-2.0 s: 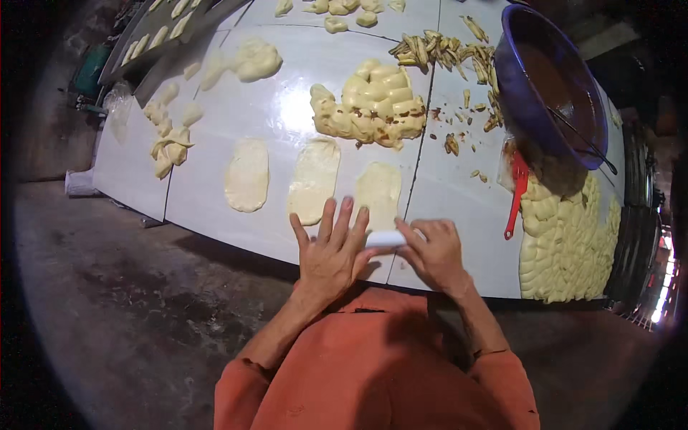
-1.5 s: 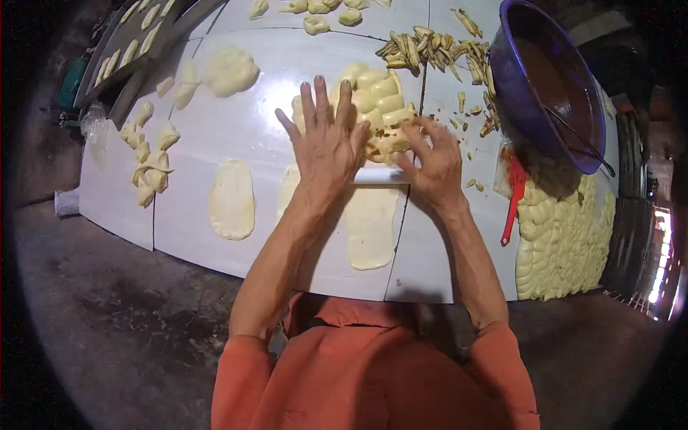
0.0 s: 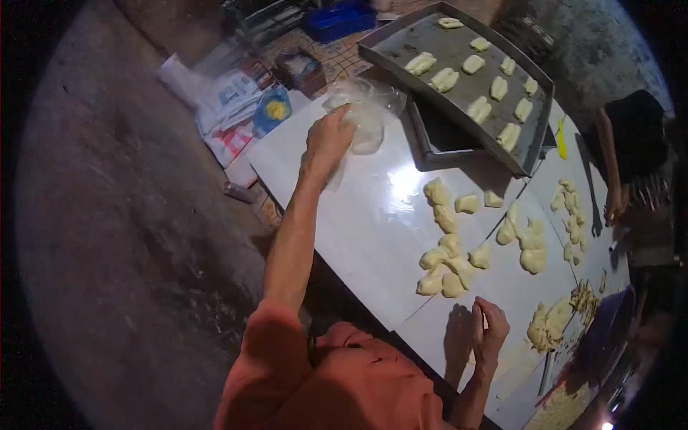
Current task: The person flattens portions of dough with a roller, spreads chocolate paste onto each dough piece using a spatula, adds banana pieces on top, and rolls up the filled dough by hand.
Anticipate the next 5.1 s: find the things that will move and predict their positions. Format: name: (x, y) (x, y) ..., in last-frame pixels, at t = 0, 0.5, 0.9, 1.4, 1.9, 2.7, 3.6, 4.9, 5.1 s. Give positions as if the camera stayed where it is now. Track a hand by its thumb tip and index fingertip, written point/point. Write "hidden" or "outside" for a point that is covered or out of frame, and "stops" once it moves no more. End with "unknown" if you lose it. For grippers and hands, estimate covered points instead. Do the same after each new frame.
red spatula: (556, 388) (556, 388) (556, 388) (556, 388) (556, 388) (558, 395) (596, 352) (590, 361) (593, 363)
left hand: (339, 126)/(333, 107) (276, 229)/(277, 226) (296, 238)/(294, 227) (270, 222)/(269, 212) (260, 209)/(247, 195) (485, 355)/(485, 340) (461, 367)/(459, 347) (456, 365)/(462, 349) (458, 367)/(465, 352)
right hand: (478, 307)/(479, 299) (457, 290)/(459, 280) (451, 298)/(453, 291) (462, 310)/(467, 304) (508, 375)/(518, 371) (548, 406)/(548, 405) (598, 354)/(599, 351) (593, 359)/(588, 358) (595, 362)/(591, 360)

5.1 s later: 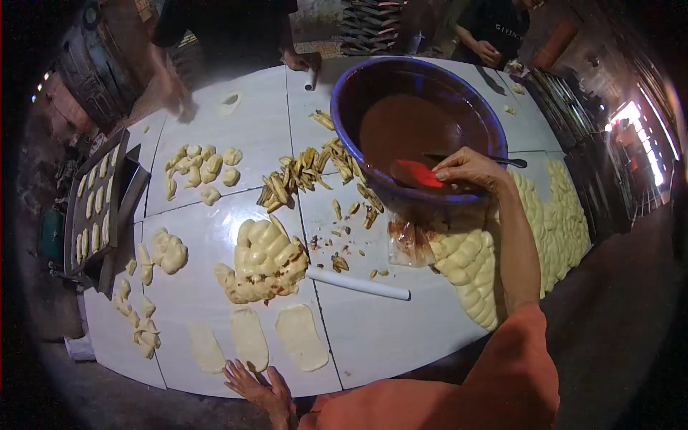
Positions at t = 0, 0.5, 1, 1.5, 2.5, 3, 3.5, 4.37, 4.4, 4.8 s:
red spatula: (435, 177) (369, 309) (339, 332) (341, 337) (418, 175) (412, 175) (408, 172) (288, 337) (282, 342) (280, 333)
left hand: (268, 366)/(235, 358) (279, 362)/(245, 352) (286, 364)/(257, 350) (289, 371)/(266, 353) (279, 383)/(259, 367) (280, 391)/(260, 371) (274, 378)/(252, 360) (290, 378)/(262, 357) stops
right hand: (435, 173)/(434, 175) (378, 305)/(372, 297) (353, 334)/(349, 325) (351, 339)/(351, 331) (423, 171)/(426, 165) (413, 169)/(412, 168) (421, 169)/(421, 175) (304, 330)/(298, 317) (297, 338)/(292, 326) (300, 339)/(285, 331)

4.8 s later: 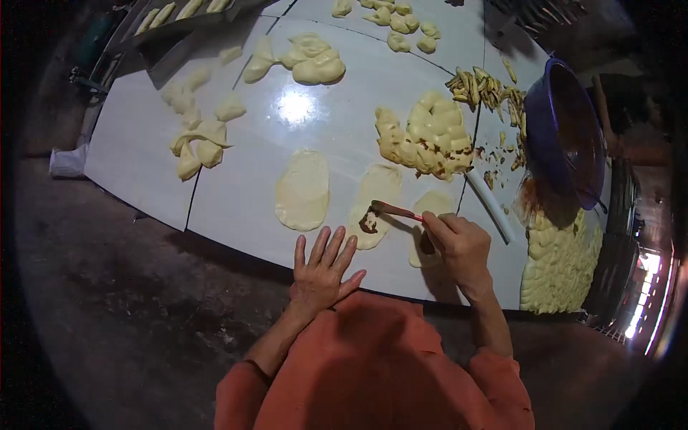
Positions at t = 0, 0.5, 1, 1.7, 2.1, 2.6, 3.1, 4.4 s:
red spatula: (417, 216) (411, 230) (425, 229) (585, 170) (568, 166) (568, 163) (573, 168) (330, 196)
left hand: (361, 269)/(352, 237) (366, 266)/(368, 240) (361, 267)/(367, 245) (359, 270)/(349, 248) (348, 271)/(348, 246) (345, 266)/(341, 239) (342, 266)/(340, 239) (310, 264)/(304, 228)
right hand: (431, 232)/(425, 216) (419, 236)/(422, 227) (420, 239)/(423, 231) (576, 168)/(579, 164) (555, 162)/(554, 158) (552, 157)/(550, 150) (557, 161)/(550, 158) (357, 214)/(355, 200)

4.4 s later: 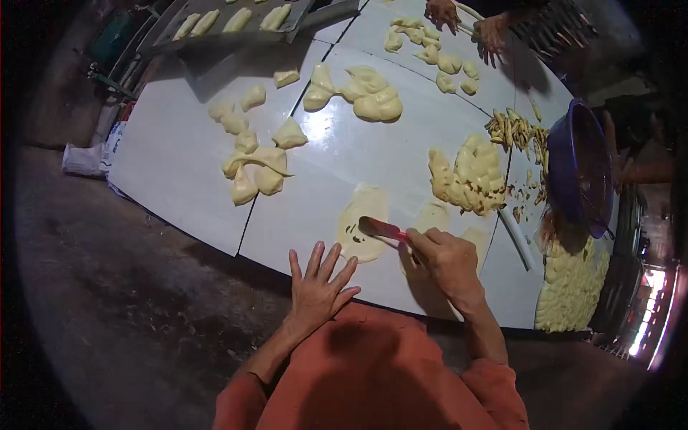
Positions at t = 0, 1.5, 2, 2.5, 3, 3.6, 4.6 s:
red spatula: (403, 235) (416, 251) (582, 232) (556, 256) (549, 257) stops
left hand: (358, 289)/(354, 257) (339, 274)/(340, 253) (321, 268)/(318, 249) (309, 247)/(286, 223) (309, 246)/(288, 226) (315, 245)/(298, 225) (333, 239)/(320, 214)
right hand: (412, 247)/(411, 234) (429, 256)/(431, 249) (580, 246)/(585, 238) (556, 249)/(566, 249) (533, 184)/(533, 186) (539, 196)/(537, 201) (539, 204)/(540, 201)

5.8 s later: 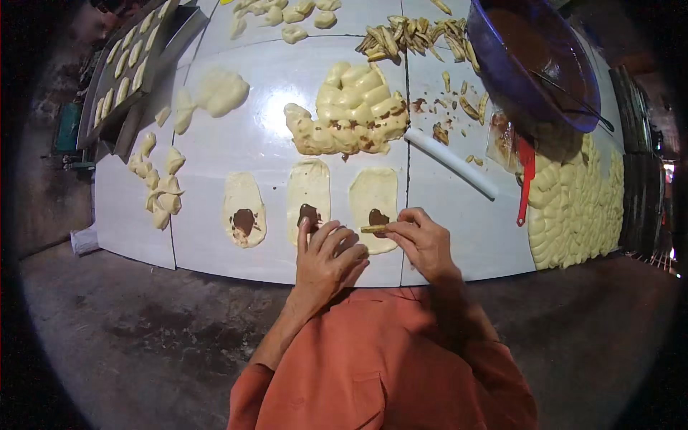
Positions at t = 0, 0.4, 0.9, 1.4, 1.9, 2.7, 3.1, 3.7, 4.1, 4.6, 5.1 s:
flattened dough piece: (374, 209) (374, 206) (374, 202) (375, 199) (374, 195) (377, 191) (375, 184) (373, 170) (375, 171) (387, 214) (385, 213)
left hand: (362, 258)/(360, 247) (367, 252)/(369, 244) (356, 233)/(356, 217) (357, 220)/(353, 210) (351, 217)/(353, 206) (360, 219)/(361, 193) (354, 201)/(357, 185) (352, 182)/(356, 165) (360, 179)/(361, 163) (356, 223)/(375, 207) (351, 234)/(348, 196)
right hand: (391, 232)/(390, 224) (395, 247)/(395, 235) (403, 223)/(398, 212) (401, 213)/(403, 205) (396, 207)/(399, 198) (398, 219)/(392, 193) (403, 197)/(398, 184) (403, 181)/(393, 158) (391, 182)/(384, 162) (404, 218)/(398, 203) (477, 101)/(484, 103)

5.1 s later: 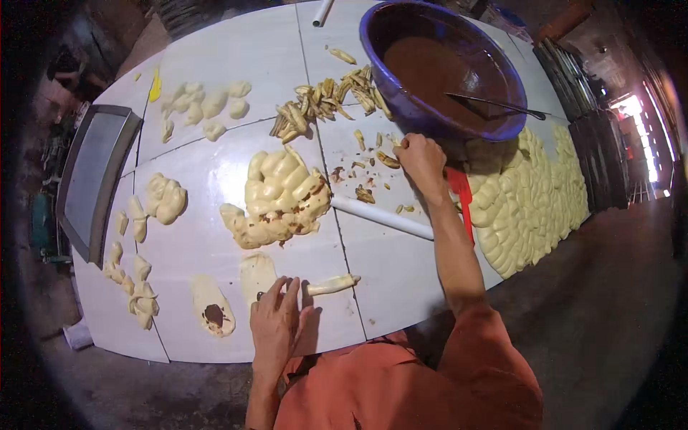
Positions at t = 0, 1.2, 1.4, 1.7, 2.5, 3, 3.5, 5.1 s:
banana slice: hidden hidden hidden (418, 150) (268, 309) (279, 309) hidden hidden
left hand: (309, 308)/(296, 278) (257, 318)/(245, 295) (252, 321)/(240, 299) (241, 327)/(228, 306) (268, 331)/(264, 322) (271, 326)/(271, 319) (251, 304)/(248, 295) (255, 294)/(251, 271)
right hand: (398, 146)/(407, 145) (407, 148)/(407, 137) (413, 152)/(412, 135) (420, 150)/(423, 141) (282, 310)/(274, 298) (298, 321)/(286, 310) (297, 295)/(290, 283) (283, 283)/(278, 259)

